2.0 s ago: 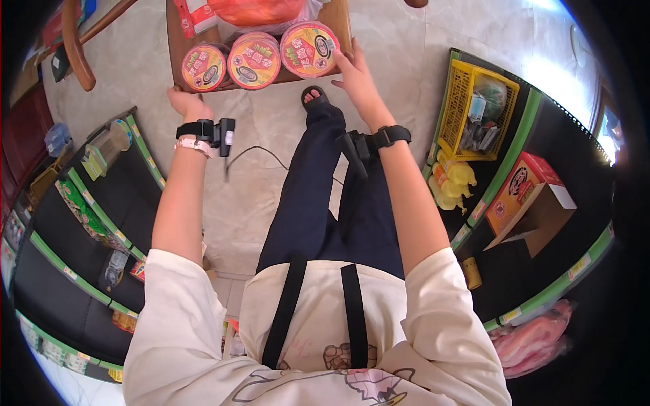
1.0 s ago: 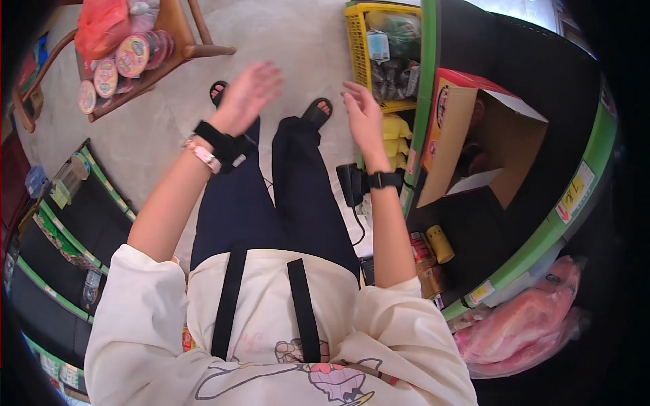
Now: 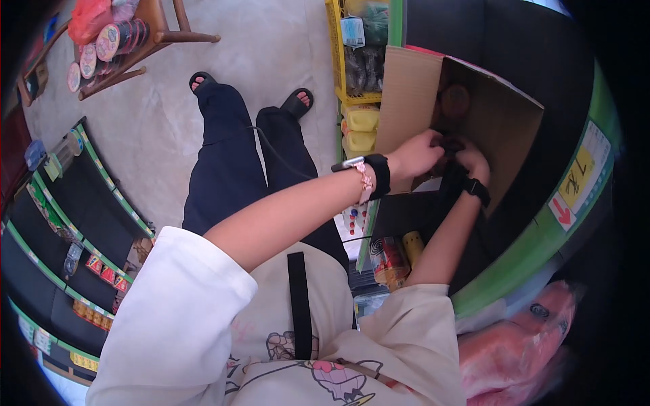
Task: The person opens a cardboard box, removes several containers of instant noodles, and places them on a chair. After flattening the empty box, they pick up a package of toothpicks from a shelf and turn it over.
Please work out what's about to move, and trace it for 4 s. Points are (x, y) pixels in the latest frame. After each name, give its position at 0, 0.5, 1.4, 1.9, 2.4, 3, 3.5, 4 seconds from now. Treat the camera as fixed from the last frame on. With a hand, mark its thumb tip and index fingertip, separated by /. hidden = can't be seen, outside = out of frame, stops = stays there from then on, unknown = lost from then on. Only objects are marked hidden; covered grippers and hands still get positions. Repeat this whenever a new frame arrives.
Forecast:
round pink and yellow container: (454, 149) (460, 135) (136, 50) (98, 52) (100, 38) stops
left hand: (442, 150)/(440, 136) (417, 130)/(422, 118) (125, 70)/(143, 62) (87, 65)/(99, 56) (86, 63)/(95, 55) (105, 69)/(116, 64) (177, 32)/(196, 27) (448, 107)/(454, 108)
right hand: (449, 154)/(444, 141) (461, 145)/(473, 136) (138, 47)/(151, 18) (107, 49)/(109, 29) (108, 39)/(118, 15) (137, 46)/(155, 25) (247, 27)/(257, 14) (465, 102)/(465, 95)

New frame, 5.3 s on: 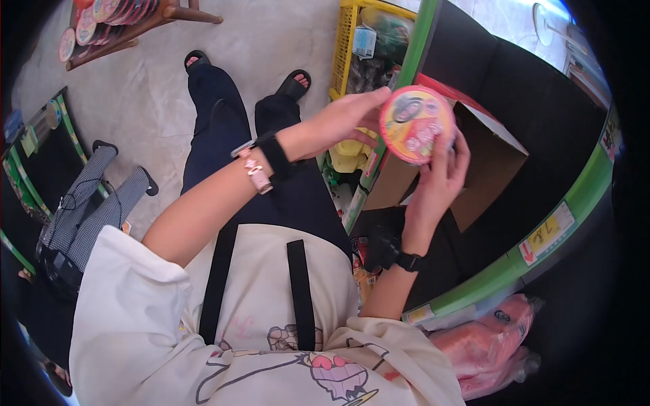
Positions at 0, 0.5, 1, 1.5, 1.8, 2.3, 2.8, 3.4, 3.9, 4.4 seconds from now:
round pink and yellow container: (416, 124) (220, 52) (82, 52) (82, 33) stops
left hand: (391, 97)/(400, 110) (203, 63)/(209, 44) (76, 73)/(69, 57) (71, 47)/(79, 43) (73, 44)/(75, 39) (115, 60)/(120, 47) (201, 106)/(191, 98) (301, 127)/(302, 125) (448, 188)/(449, 184) (448, 141)/(445, 133)
right hand: (444, 139)/(452, 127) (233, 44)/(253, 34) (83, 47)/(92, 26) (77, 38)/(91, 14) (76, 39)/(85, 26) (48, 46)/(52, 43) (69, 116)/(64, 112) (237, 61)/(223, 34) (450, 156)/(455, 143) (442, 113)/(439, 117)

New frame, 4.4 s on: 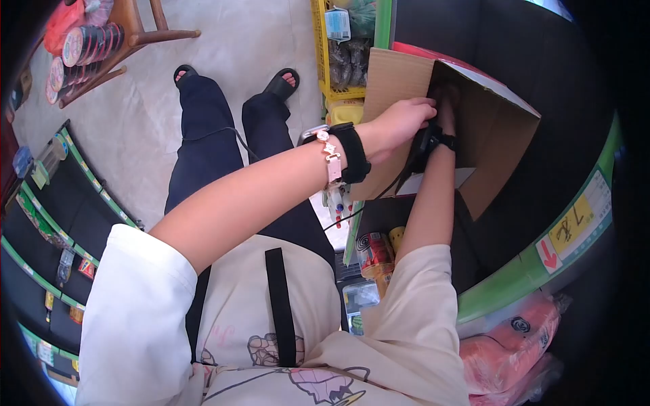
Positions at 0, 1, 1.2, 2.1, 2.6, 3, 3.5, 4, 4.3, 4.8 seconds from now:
round pink and yellow container: (446, 95) (304, 70) (187, 44) (57, 101) (40, 102) (46, 93) stops
left hand: (434, 111)/(433, 103) (286, 62)/(305, 30) (169, 44)/(188, 22) (50, 111)/(57, 98) (37, 114)/(41, 109) (44, 99)/(48, 96) (77, 101)/(85, 101) (177, 84)/(186, 84) (234, 55)/(251, 55) (406, 155)/(409, 132)
right hand: (437, 85)/(435, 90) (280, 101)/(369, 32) (175, 76)/outside (64, 79)/(72, 83) (44, 106)/(51, 86) (45, 106)/(53, 85) (68, 91)/(77, 79) (381, 114)/(380, 104) (446, 156)/(448, 148) (412, 109)/(419, 98)

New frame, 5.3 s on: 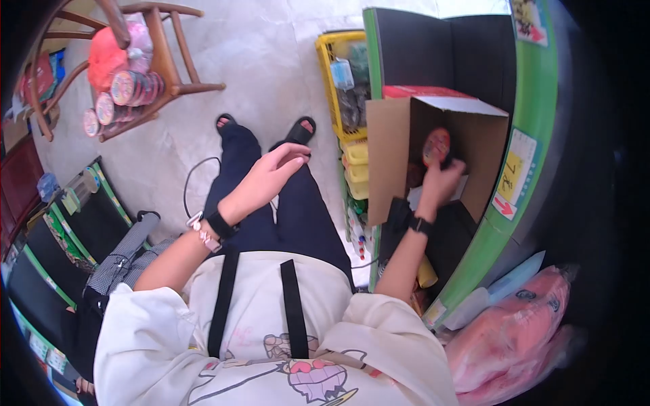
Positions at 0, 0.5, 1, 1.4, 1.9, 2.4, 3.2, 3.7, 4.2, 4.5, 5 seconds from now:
round pink and yellow container: (437, 148) (168, 275) hidden hidden hidden hidden hidden hidden hidden hidden hidden
left hand: (301, 159)/(310, 152) (102, 259)/(110, 226) (22, 275)/(18, 230) unknown
right hand: (437, 149)/(449, 160) (200, 234)/(259, 219) (26, 289)/(26, 253) unknown

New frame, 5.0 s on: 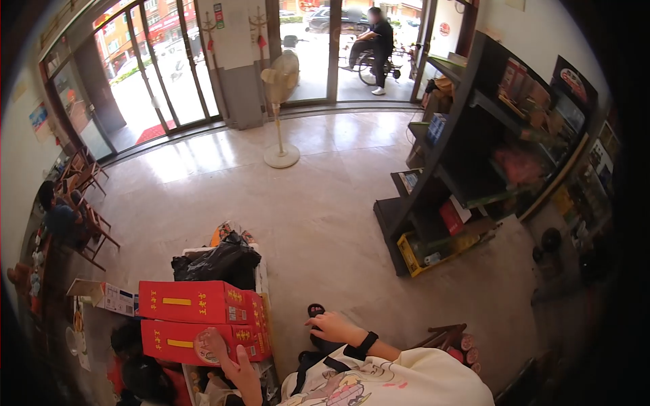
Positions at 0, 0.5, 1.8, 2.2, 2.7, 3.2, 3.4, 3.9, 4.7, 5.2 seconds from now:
left hand: (242, 347)/(215, 330) (370, 349)/(373, 331) (473, 296)/(476, 289) (491, 254)/(492, 250) (497, 244)/(496, 242) (486, 225)/(483, 223) (473, 216)/(469, 215) (457, 224)/(454, 228) (463, 219)/(459, 223) (478, 215)/(472, 215)
right hand: (313, 331)/(309, 325) (360, 329)/(358, 322) (457, 300)/(458, 298) (478, 264)/(480, 263) (486, 250)/(486, 252) (503, 235)/(503, 235) (505, 237)/(505, 237) (488, 273)/(486, 276) (488, 277)/(486, 280) (502, 247)/(499, 250)

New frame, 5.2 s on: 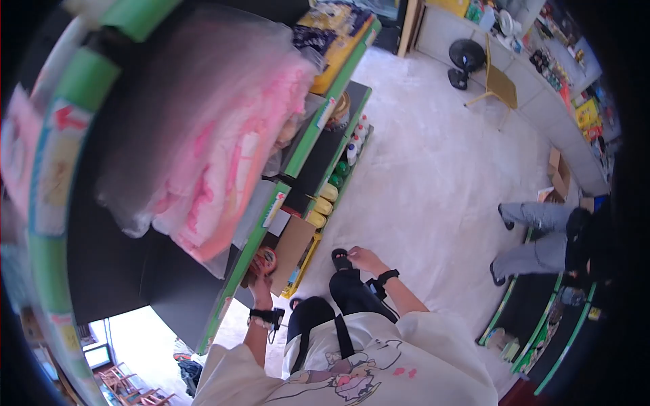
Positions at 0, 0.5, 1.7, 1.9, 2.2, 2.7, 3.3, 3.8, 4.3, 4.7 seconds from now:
round pink and yellow container: (263, 262) (273, 324) outside outside outside outside outside outside stops
left hand: (259, 268)/(255, 266) (262, 336)/(255, 320) outside outside outside outside outside outside outside outside
right hand: (349, 256)/(351, 253) (276, 319)/(272, 305) outside outside outside outside outside outside outside outside

